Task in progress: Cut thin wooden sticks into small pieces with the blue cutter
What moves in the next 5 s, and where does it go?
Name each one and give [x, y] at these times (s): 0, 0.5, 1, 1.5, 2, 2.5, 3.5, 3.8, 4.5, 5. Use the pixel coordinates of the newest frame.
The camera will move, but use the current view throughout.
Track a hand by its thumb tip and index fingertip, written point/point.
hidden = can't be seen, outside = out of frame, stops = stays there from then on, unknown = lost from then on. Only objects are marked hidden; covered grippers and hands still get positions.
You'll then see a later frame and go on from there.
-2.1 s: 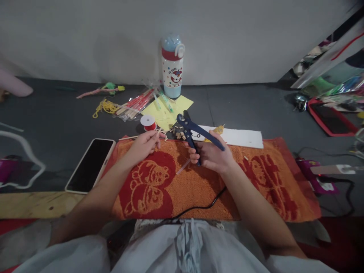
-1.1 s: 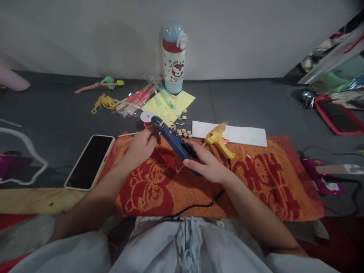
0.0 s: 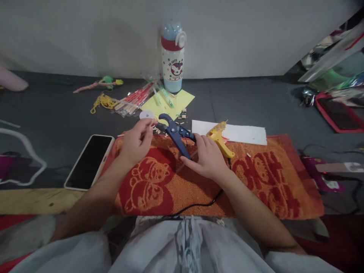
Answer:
blue cutter: [177, 137] [176, 138] [185, 137] [178, 144] [175, 143] [176, 143] [176, 143] [177, 137] [180, 129] [177, 131]
thin wooden stick: [152, 124] [157, 128] [151, 120] [157, 127] [155, 130] [156, 131] [156, 131] [157, 125] [153, 117] [151, 121]
left hand: [151, 127]/[155, 123] [159, 133]/[161, 124] [151, 125]/[154, 131] [155, 134]/[158, 138] [155, 133]/[157, 138] [156, 134]/[156, 140] [157, 134]/[156, 141] [156, 132]/[157, 125] [185, 143]/[186, 136] [187, 141]/[185, 136]
right hand: [180, 157]/[191, 134] [179, 158]/[189, 137] [190, 147]/[184, 143] [184, 157]/[179, 150] [183, 156]/[177, 148] [183, 156]/[177, 147] [184, 154]/[178, 147] [184, 150]/[180, 141] [189, 147]/[178, 137] [185, 148]/[177, 136]

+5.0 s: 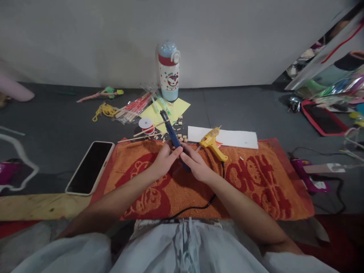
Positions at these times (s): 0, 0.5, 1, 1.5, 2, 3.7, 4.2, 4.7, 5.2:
blue cutter: [173, 137] [171, 139] [171, 138] [171, 140] [177, 135] [169, 145] [170, 141] stops
thin wooden stick: [150, 129] [146, 132] [146, 132] [146, 134] [156, 128] [147, 136] stops
left hand: [183, 147]/[181, 142] [181, 148]/[179, 143] [180, 147]/[179, 143] [180, 148]/[181, 143] [163, 136]/[166, 143] [155, 135]/[154, 128] [161, 133]/[157, 133] [162, 132]/[157, 135] [161, 133]/[155, 137]
right hand: [181, 153]/[173, 141] [179, 154]/[172, 144] [179, 154]/[172, 144] [175, 162]/[173, 144] [179, 157]/[181, 143] [181, 172]/[175, 146] [180, 167]/[181, 142] stops

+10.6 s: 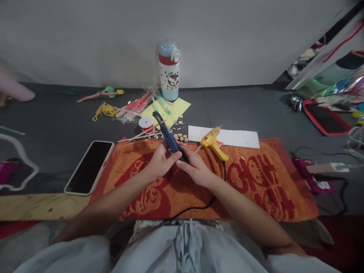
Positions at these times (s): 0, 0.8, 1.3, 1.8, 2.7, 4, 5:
blue cutter: [168, 137] [176, 134] [170, 139] [169, 139] [171, 139] [171, 138] [181, 140]
thin wooden stick: [144, 132] [157, 125] [154, 131] [155, 130] [155, 131] [154, 130] [155, 128]
left hand: [182, 152]/[178, 138] [163, 139]/[163, 135] [151, 136]/[156, 139] [157, 136]/[161, 138] [154, 136]/[157, 141] [154, 134]/[159, 137] [155, 129]/[159, 130]
right hand: [175, 161]/[172, 147] [181, 153]/[179, 141] [179, 160]/[178, 142] [177, 160]/[177, 143] [179, 159]/[177, 143] [180, 158]/[178, 143] [192, 146]/[182, 155]

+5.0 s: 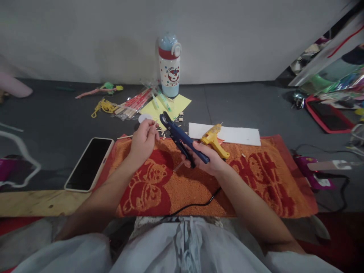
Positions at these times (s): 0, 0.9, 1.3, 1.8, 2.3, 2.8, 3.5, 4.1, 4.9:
blue cutter: [181, 136] [171, 136] [171, 136] [174, 135] [182, 136] [173, 141] stops
left hand: [155, 126]/[158, 126] [154, 129]/[160, 125] [153, 130]/[161, 127] [157, 126]/[160, 128] [155, 124]/[159, 127] [155, 131]/[160, 134] [153, 131]/[158, 137] [155, 133]/[157, 140] [155, 132]/[156, 140]
right hand: [192, 142]/[182, 152] [180, 158]/[178, 140] [180, 157]/[178, 141] [182, 152]/[178, 145] [187, 147]/[183, 150] [179, 161]/[177, 142] [180, 159]/[177, 141] [179, 160]/[176, 143] [181, 157]/[176, 143]

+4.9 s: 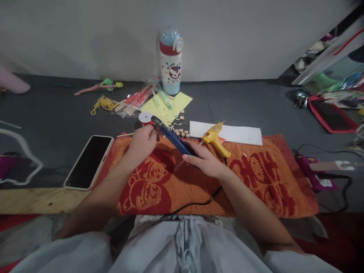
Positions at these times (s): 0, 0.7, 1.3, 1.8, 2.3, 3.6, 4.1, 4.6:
thin wooden stick: [155, 127] [159, 122] [144, 128] [143, 130] [144, 130] [152, 127] stops
left hand: [155, 130]/[156, 138] [164, 133]/[160, 136] [187, 152]/[180, 141] [186, 150]/[178, 143] [184, 148]/[178, 141] [156, 129]/[159, 131] [157, 127]/[158, 126] [162, 126]/[160, 127]
right hand: [182, 155]/[177, 141] [182, 152]/[180, 139] [180, 159]/[174, 138] [179, 159]/[172, 141] [177, 156]/[172, 139] [179, 164]/[179, 138] stops

